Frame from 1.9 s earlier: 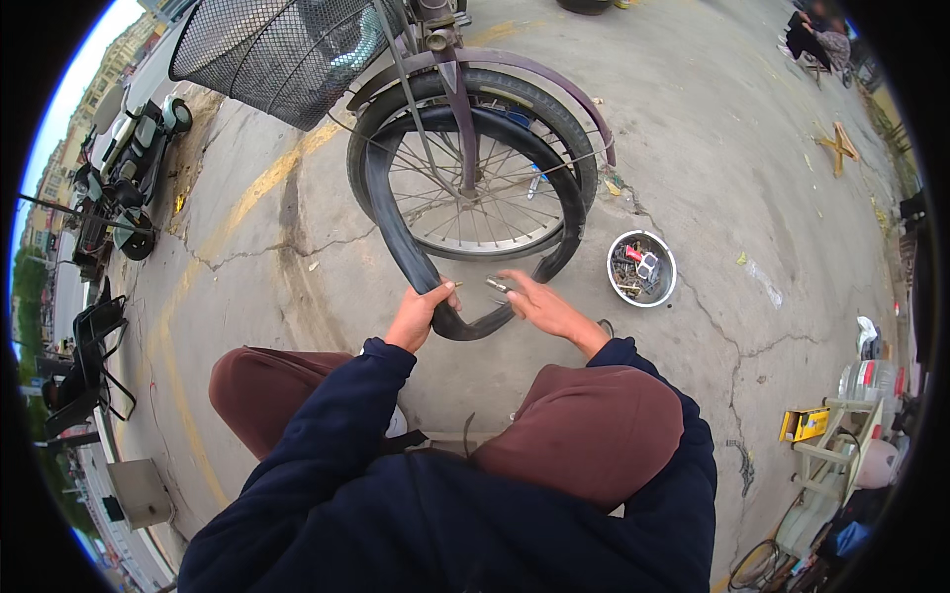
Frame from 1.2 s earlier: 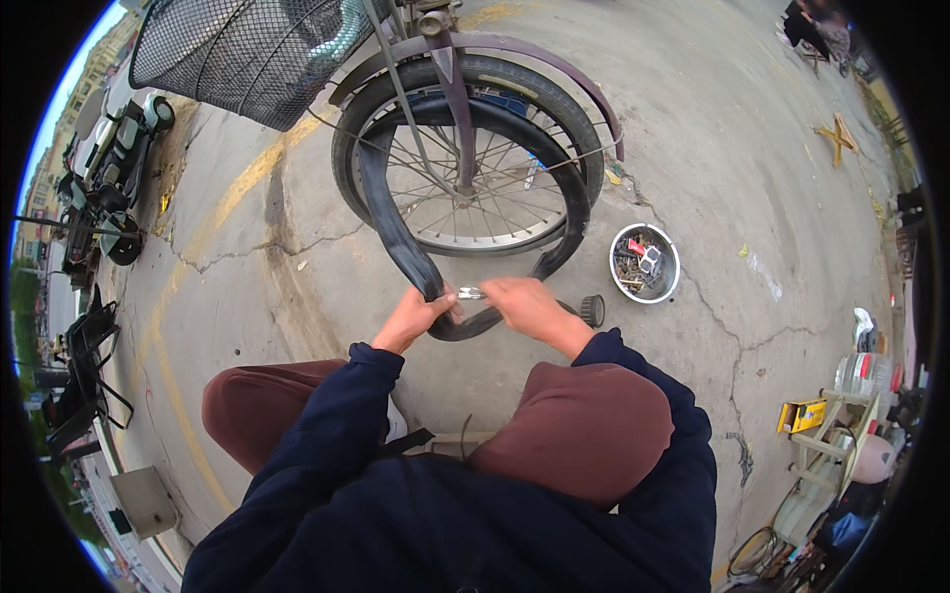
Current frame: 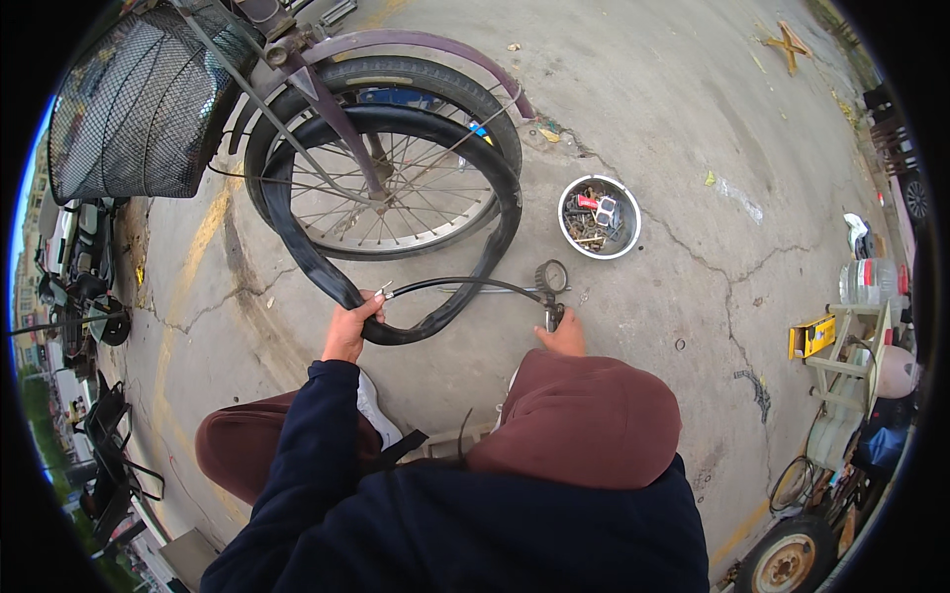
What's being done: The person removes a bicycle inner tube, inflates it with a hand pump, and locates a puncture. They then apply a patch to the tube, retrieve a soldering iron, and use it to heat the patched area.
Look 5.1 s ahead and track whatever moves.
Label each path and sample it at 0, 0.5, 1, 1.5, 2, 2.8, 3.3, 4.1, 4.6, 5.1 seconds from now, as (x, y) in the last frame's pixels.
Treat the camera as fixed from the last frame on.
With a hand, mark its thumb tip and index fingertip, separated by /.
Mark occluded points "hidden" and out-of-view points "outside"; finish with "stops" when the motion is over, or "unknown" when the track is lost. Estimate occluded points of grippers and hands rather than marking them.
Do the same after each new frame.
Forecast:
black bicycle inner tube: (327, 280) (418, 323) (429, 328) (434, 322) (424, 327) (416, 330) (426, 329) (445, 323) (448, 323) (431, 330)
left hand: (381, 297)/(379, 302) (350, 282)/(351, 281) (355, 296)/(357, 299) (355, 292)/(348, 290) (351, 299)/(342, 296) (349, 299)/(341, 303) stops
right hand: (536, 328)/(564, 313) (549, 330)/(569, 295) (545, 329)/(568, 291) (547, 330)/(568, 291) (543, 332)/(564, 293) (547, 332)/(563, 295) (551, 330)/(563, 294) (554, 331)/(565, 293) (557, 329)/(566, 292) (543, 335)/(563, 296)

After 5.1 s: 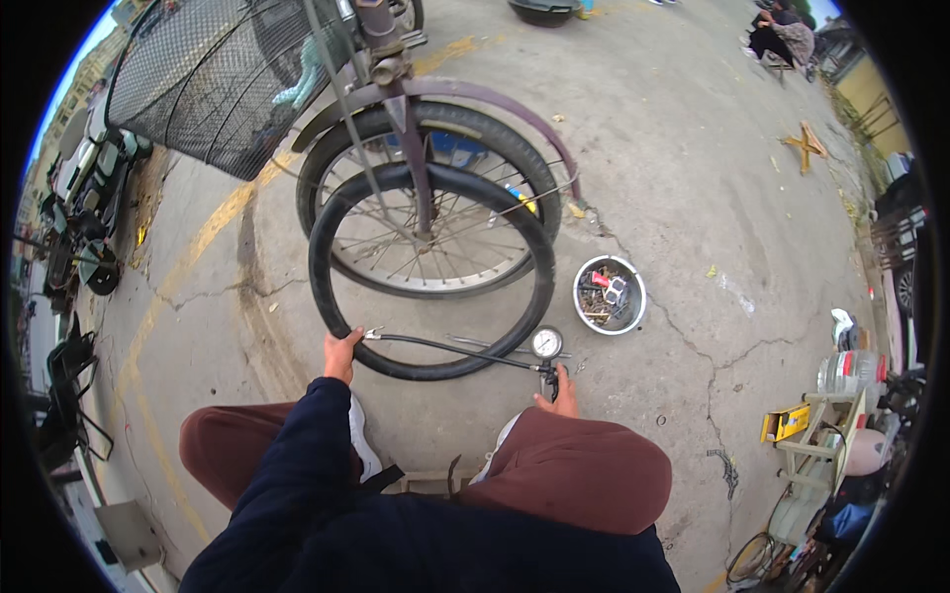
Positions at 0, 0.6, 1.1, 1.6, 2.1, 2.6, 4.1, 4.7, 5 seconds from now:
black bicycle inner tube: (430, 372) (404, 367) (403, 367) (411, 371) (409, 385) (422, 385) (451, 392) (403, 381) (415, 369)
tire inflator with gauge and hose: (543, 362) (529, 356) (527, 355) (533, 358) (533, 358) (540, 358) (404, 350) (553, 352) (627, 380)
left hand: (361, 329)/(353, 328) (356, 323)/(349, 320) (356, 323)/(348, 321) (359, 327)/(350, 325) (352, 339)/(349, 338) (359, 342)/(356, 344) (380, 359)/(376, 358) (352, 340)/(349, 338) (353, 329)/(359, 337)
right hand: (536, 396)/(561, 362) (523, 386)/(550, 353) (522, 385)/(550, 352) (526, 391)/(553, 360) (529, 387)/(549, 356) (538, 388)/(557, 356) (415, 360)/(408, 331) (500, 274)/(494, 247) (698, 311)/(692, 278)

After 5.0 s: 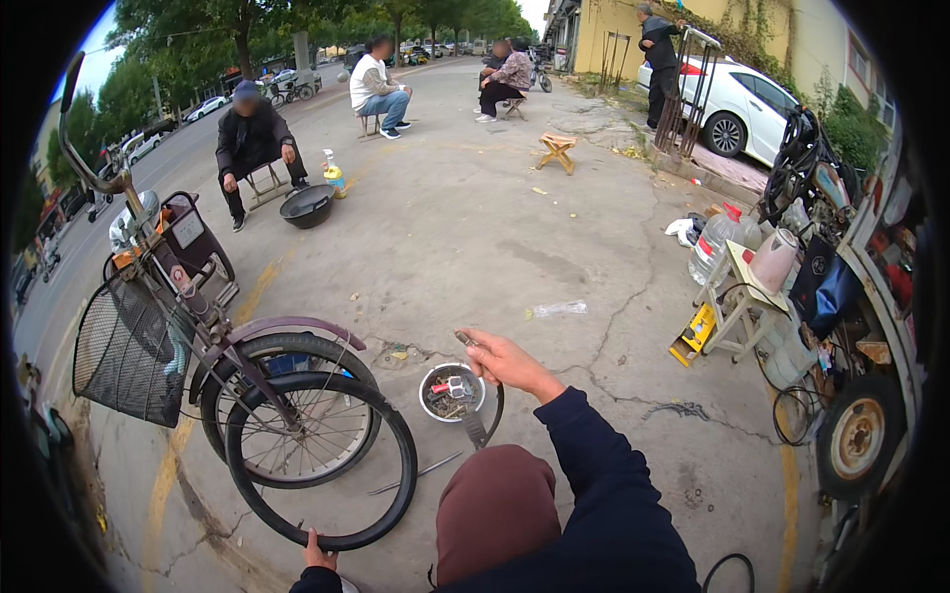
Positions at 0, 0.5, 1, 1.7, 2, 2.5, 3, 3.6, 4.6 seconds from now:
black bicycle inner tube: (368, 534) (394, 525) (382, 503) (390, 423) (404, 432) (370, 436) (364, 445) (340, 396) (360, 441)
tire inflator with gauge and hose: (478, 430) (458, 409) (532, 424) (530, 408) stops
left hand: (303, 527)/(313, 533) (289, 540)/(309, 541) (229, 487)/(257, 488) (203, 462)/(227, 466) (205, 467)/(226, 474) (411, 503)/(374, 476) (396, 495)/(383, 483) (399, 498)/(389, 491) (391, 475)/(375, 463)
right hand: (465, 354)/(453, 339) (468, 417)/(454, 405) (431, 421)/(427, 398) (402, 435)/(396, 432) (404, 422)/(395, 433) (367, 435)/(366, 443) (350, 423)/(351, 408) (342, 475)/(323, 445) (351, 422)/(346, 436)

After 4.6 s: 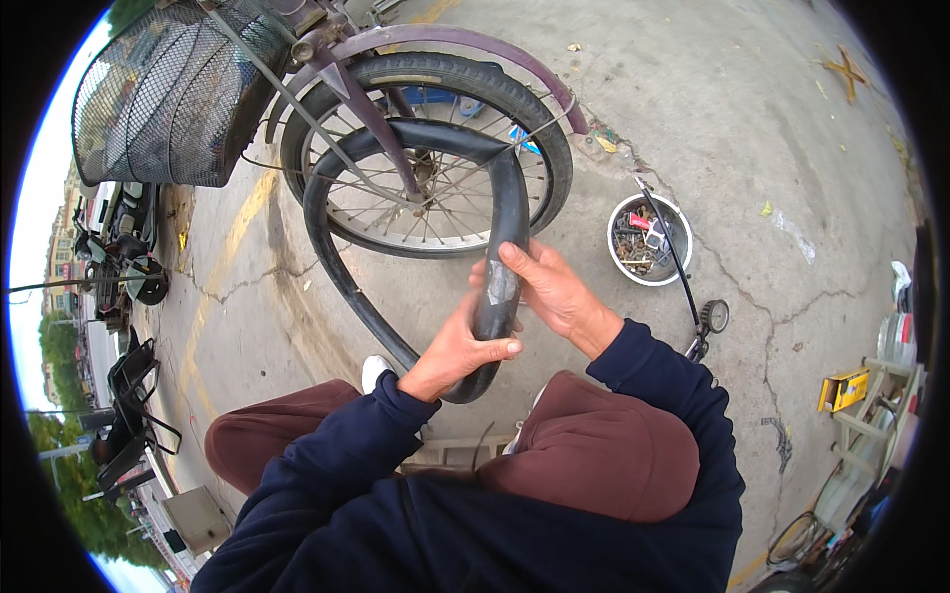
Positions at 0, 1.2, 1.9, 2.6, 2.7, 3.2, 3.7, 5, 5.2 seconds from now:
black bicycle inner tube: (505, 267) (505, 264) (510, 267) (510, 229) (512, 231) (516, 221) (510, 264) (516, 257) (516, 254)
left hand: (520, 343)/(507, 300) (517, 325)/(513, 303) (524, 330)/(519, 303) (503, 320)/(504, 287) (505, 320)/(505, 287) (512, 318)/(504, 281) (524, 332)/(523, 300) (504, 274)/(528, 301) (496, 269)/(530, 302)
right hand: (507, 241)/(487, 247) (541, 336)/(549, 335) (539, 338)/(536, 330) (442, 359)/(433, 289) (444, 358)/(437, 291) (447, 353)/(438, 292) (548, 301)/(521, 269) (519, 275)/(508, 266) (525, 271)/(513, 267)

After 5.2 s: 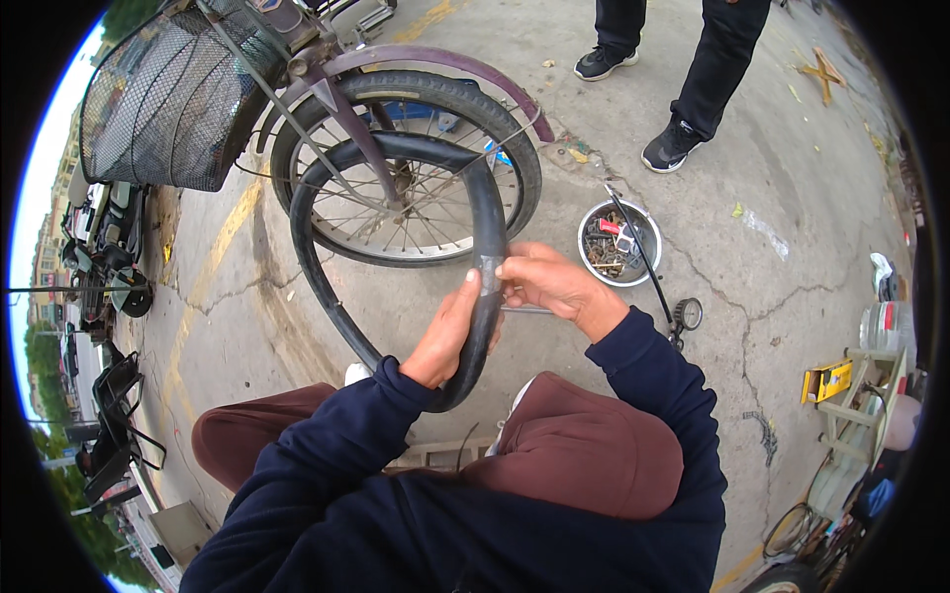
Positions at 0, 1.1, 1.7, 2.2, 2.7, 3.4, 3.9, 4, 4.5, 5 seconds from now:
left hand: (470, 268)/(504, 300) (473, 269)/(502, 302) (473, 268)/(500, 304) (474, 268)/(501, 302) (473, 269)/(496, 304) (454, 269)/(487, 305) stops
right hand: (498, 271)/(486, 268) (497, 261)/(491, 264) (498, 264)/(492, 267) (498, 268)/(489, 267) (496, 292)/(476, 272) (500, 325)/(476, 297) (559, 329)/(554, 315) (564, 334)/(561, 322) (587, 461)/(561, 528) (571, 318)/(565, 407)

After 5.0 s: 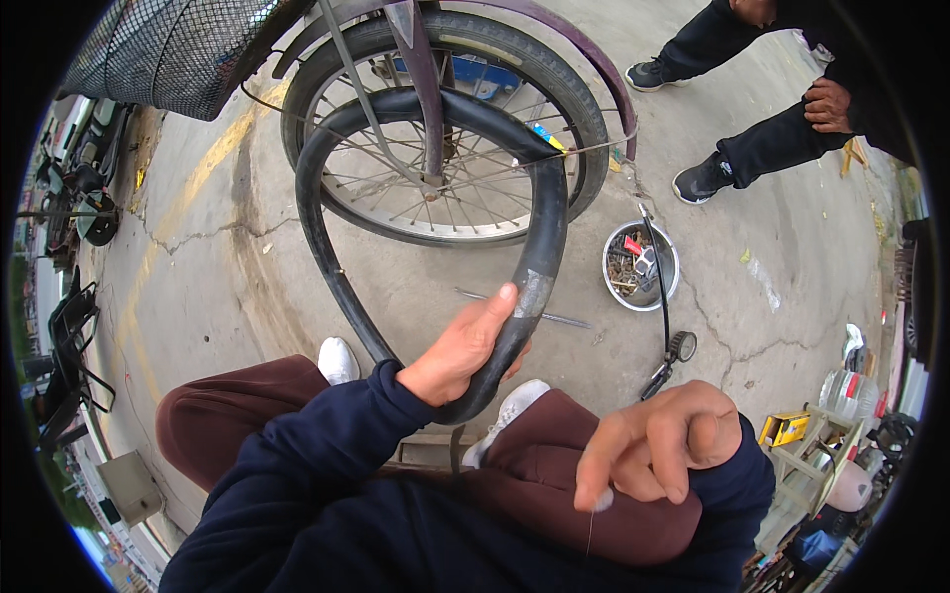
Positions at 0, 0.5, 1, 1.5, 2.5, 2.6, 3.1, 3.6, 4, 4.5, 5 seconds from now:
black bicycle inner tube: (539, 279) (541, 266) (541, 263) (540, 259) (527, 264) stops
left hand: (507, 279)/(529, 330) (511, 268)/(533, 324) (512, 265)/(534, 319) (512, 265)/(527, 319) (497, 263)/(522, 309) (495, 262)/(521, 308) (495, 268)/(519, 312) (495, 271)/(513, 316) stops
right hand: (706, 412)/(669, 486) (578, 371)/(570, 380) (549, 378)/(577, 382) (550, 378)/(569, 378) (542, 298)/(547, 301) (534, 294)/(540, 298) (535, 275)/(541, 278) (554, 266)/(549, 245) (561, 235)/(552, 217) (582, 252)/(551, 230) (591, 249)/(548, 234)

